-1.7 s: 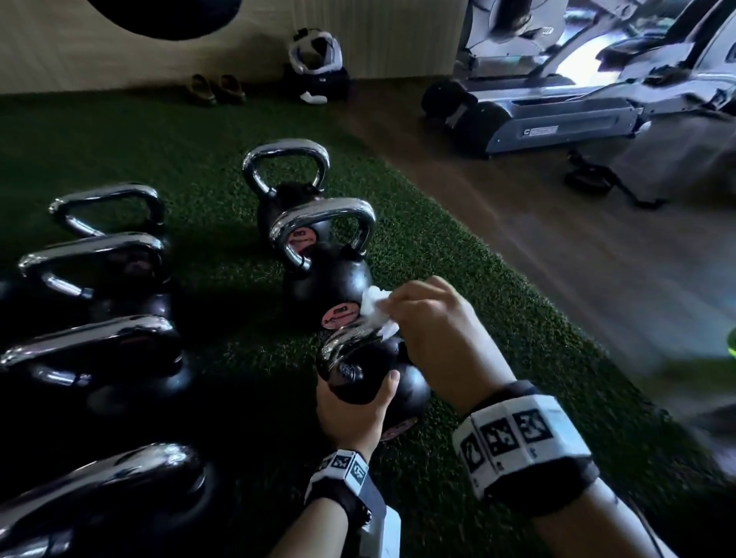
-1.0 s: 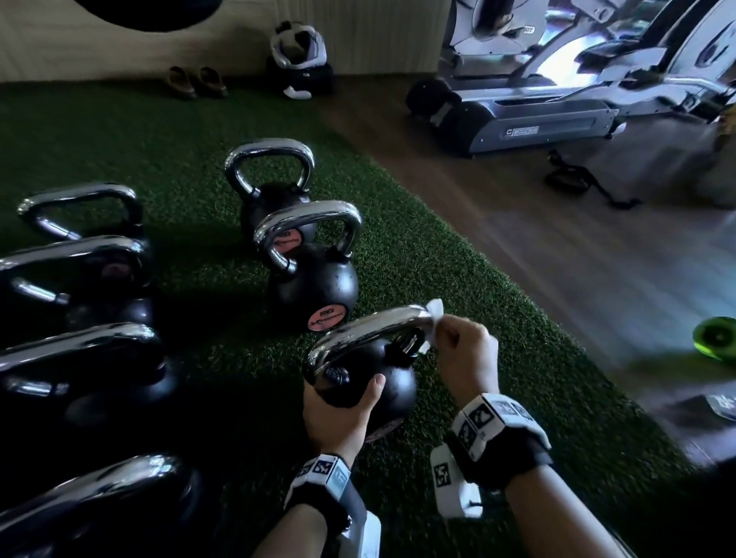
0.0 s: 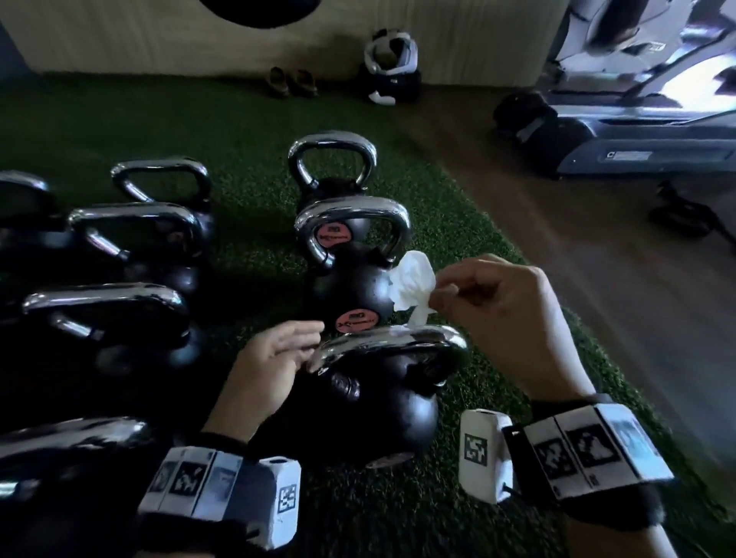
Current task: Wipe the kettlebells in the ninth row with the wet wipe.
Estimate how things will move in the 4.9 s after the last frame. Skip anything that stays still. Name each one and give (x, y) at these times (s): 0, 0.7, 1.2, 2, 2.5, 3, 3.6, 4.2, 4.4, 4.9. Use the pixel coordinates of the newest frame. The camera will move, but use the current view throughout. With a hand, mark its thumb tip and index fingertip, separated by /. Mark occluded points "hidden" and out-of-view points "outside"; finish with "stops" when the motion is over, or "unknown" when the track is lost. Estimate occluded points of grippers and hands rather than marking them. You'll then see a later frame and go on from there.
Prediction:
white wet wipe: (412, 284) (380, 335) (391, 332) (323, 404) (326, 390) (352, 342) (356, 328) (400, 392) (416, 424) (400, 439)
black kettlebell with chrome handle: (382, 397) (382, 397) (391, 393) (382, 394) (385, 396) (374, 394) (376, 388) (390, 385) (386, 371) (381, 384)
left hand: (306, 355)/(332, 337) (370, 319)/(371, 296) (386, 333)/(384, 313) (303, 389)/(320, 379) (331, 386)/(323, 371) (342, 348)/(350, 337) (348, 320)/(342, 306) (395, 381)/(398, 380) (408, 418)/(401, 405) (396, 442)/(396, 421)
right hand: (429, 299)/(430, 285) (407, 338)/(416, 329) (412, 372)/(423, 359) (413, 373)/(423, 366) (417, 402)/(431, 389) (421, 398)/(416, 399) (403, 374)/(395, 361) (399, 372)/(393, 357) (400, 374)/(395, 358) (396, 380)/(400, 372)

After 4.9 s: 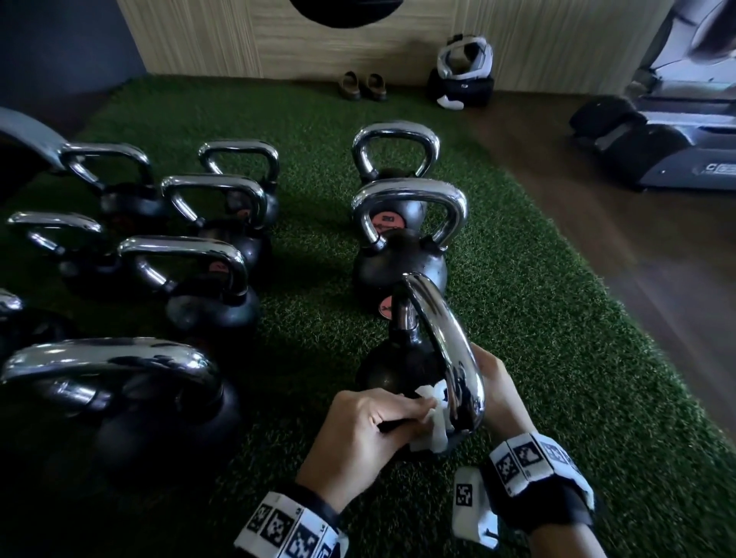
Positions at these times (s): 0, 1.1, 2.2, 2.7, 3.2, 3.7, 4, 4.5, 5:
white wet wipe: (434, 416) (477, 293) (442, 316) (449, 283) (433, 324) (422, 396) (421, 416) (425, 411) (430, 373)
left hand: (429, 419)/(431, 398) (430, 434)/(388, 323) (407, 446)/(428, 339) unknown
right hand: (435, 366)/(440, 358) (486, 301)/(496, 286) (442, 315)/(443, 305) (451, 296)/(449, 278) (436, 341)/(441, 326) (421, 410)/(439, 398) (417, 422)/(434, 414) (421, 394)/(409, 405) (409, 390)/(401, 377)

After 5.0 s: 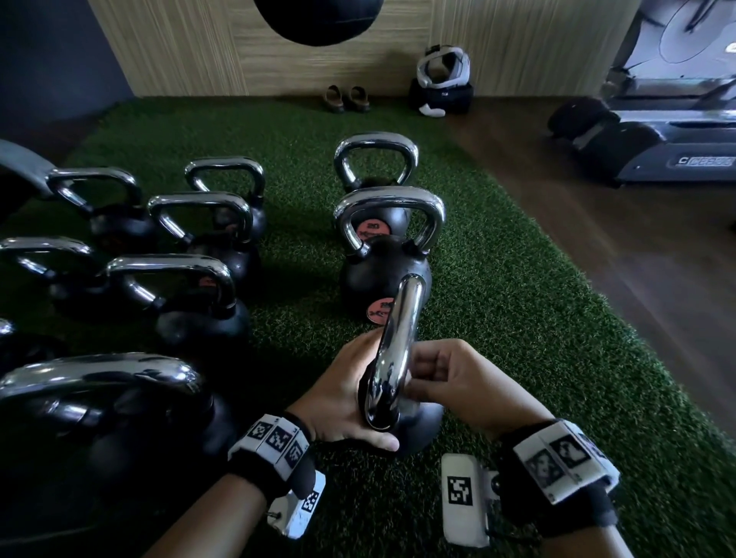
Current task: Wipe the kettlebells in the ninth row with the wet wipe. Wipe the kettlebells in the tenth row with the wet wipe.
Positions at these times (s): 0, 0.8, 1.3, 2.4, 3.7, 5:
white wet wipe: (413, 372) (419, 318) hidden (441, 291) (444, 175) (449, 221)
black kettlebell with chrome handle: (394, 373) (401, 372) (399, 371) (397, 378) (396, 313) (396, 313)
black kettlebell with chrome handle: (386, 257) (386, 257) (386, 257) (386, 257) (382, 239) (388, 232)
left hand: (404, 444)/(395, 326) (396, 449)/(396, 327) (396, 449)/(395, 330) (396, 404)/(410, 318) (353, 271)/(361, 238) (380, 248)/(373, 260)
right hand: (393, 390)/(385, 377) (405, 338)/(421, 326) (418, 306)/(424, 308) (423, 302)/(409, 290) (445, 172)/(430, 151) (446, 216)/(445, 222)

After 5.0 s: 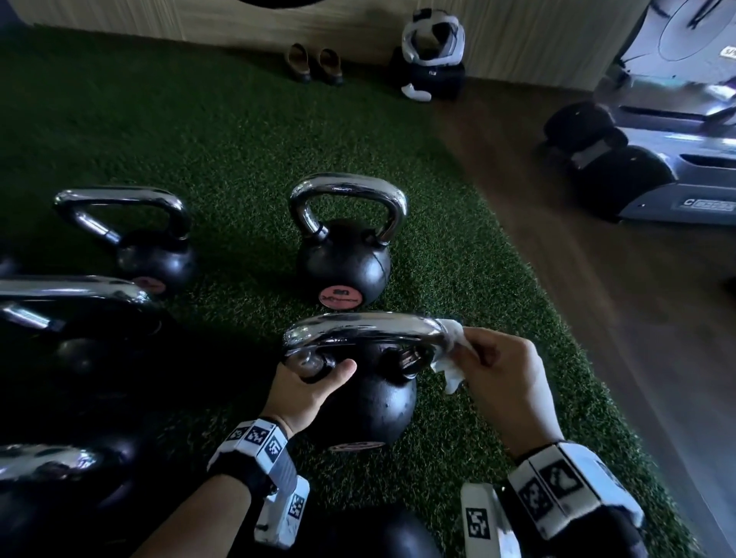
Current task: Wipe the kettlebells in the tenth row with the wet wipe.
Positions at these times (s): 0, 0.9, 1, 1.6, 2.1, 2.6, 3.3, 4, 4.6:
white wet wipe: (452, 352) (436, 303) (401, 296) (341, 282) (358, 333) (289, 351) (305, 386) (323, 332) (339, 320)
left hand: (349, 365)/(339, 373) (270, 347)/(293, 330) (263, 285)/(276, 264) (341, 267)/(341, 245) (345, 328)/(357, 302) (278, 334)/(291, 310) (298, 379)/(310, 391) (325, 319)/(311, 341) (329, 315)/(312, 340)
right hand: (448, 341)/(446, 352) (443, 305)/(445, 285) (418, 298)/(420, 276) (427, 293)/(408, 261) (389, 392)/(399, 368) (390, 392)/(400, 371) (388, 392)/(396, 358) (391, 432)/(395, 417) (341, 369)/(360, 321)

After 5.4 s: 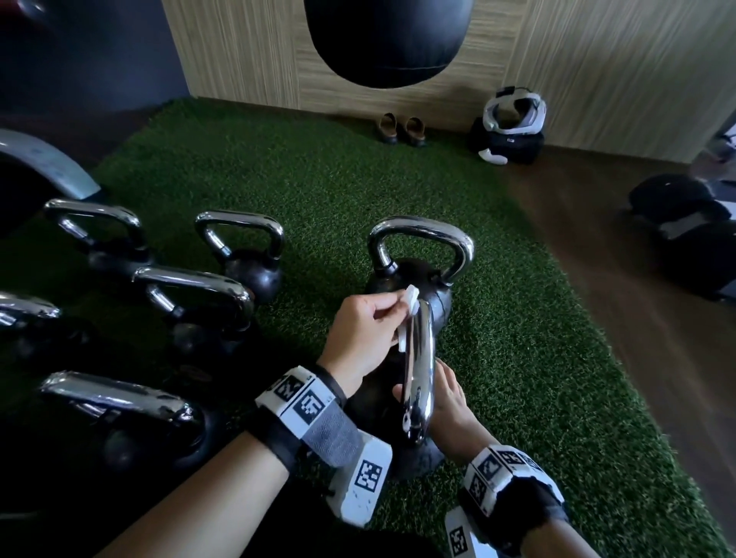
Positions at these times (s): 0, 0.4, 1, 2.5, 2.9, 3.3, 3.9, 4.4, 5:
white wet wipe: (408, 313) (398, 378) (384, 446) (471, 368) (444, 354) (439, 334) (433, 347) (415, 404) (405, 413)
black kettlebell with chrome handle: (403, 394) (404, 395) (404, 391) (416, 400) (414, 399) (409, 394) stops
left hand: (404, 305)/(415, 301) (398, 370)/(416, 375) (390, 427)/(414, 430) (438, 440)/(402, 345) (409, 429)/(414, 346) (405, 447)/(416, 355) (408, 439)/(416, 349) (408, 452)/(405, 378) (415, 460)/(401, 353)
right hand: (399, 393)/(417, 354) (407, 401)/(418, 352) (395, 393)/(417, 358) (463, 367)/(469, 346) (435, 351)/(437, 342) (431, 322)/(429, 325) (426, 358)/(431, 335) (396, 421)/(416, 404) (397, 407)/(392, 411)

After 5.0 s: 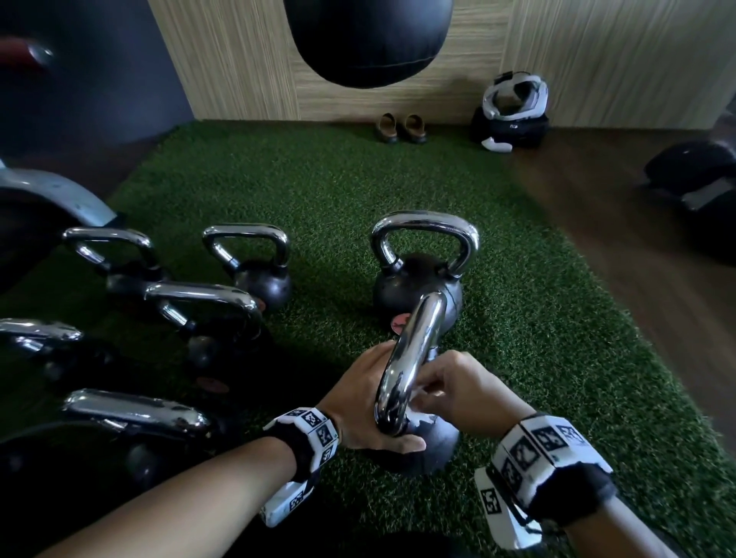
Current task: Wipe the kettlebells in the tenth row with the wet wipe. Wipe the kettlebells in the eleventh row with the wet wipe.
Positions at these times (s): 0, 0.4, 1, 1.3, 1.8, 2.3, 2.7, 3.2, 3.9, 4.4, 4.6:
white wet wipe: (416, 408) (424, 385) (436, 351) (444, 333) (446, 324) (463, 318) (446, 307) (503, 358) (505, 361) (531, 264) (519, 234)
black kettlebell with chrome handle: (412, 388) (413, 388) (418, 387) (418, 388) (419, 389) (416, 388) (417, 391) (422, 394) (424, 401) (426, 394) (426, 394)
left hand: (429, 455)/(411, 348) (419, 437)/(425, 342) (420, 437)/(422, 343) (421, 435)/(415, 337) (419, 442)/(412, 346) (388, 448)/(401, 317) (412, 401)/(428, 322) (379, 359)/(438, 309) (384, 358)/(435, 311) (396, 289)/(411, 266) (417, 292)/(429, 261)
right hand: (409, 403)/(402, 407) (404, 401)/(398, 405) (412, 374)/(420, 346) (427, 339)/(442, 336) (439, 323)/(443, 330) (457, 309)/(466, 312) (433, 318)/(416, 299) (469, 367)/(471, 343) (477, 379)/(472, 333) (539, 277)/(490, 254) (513, 250)/(484, 224)

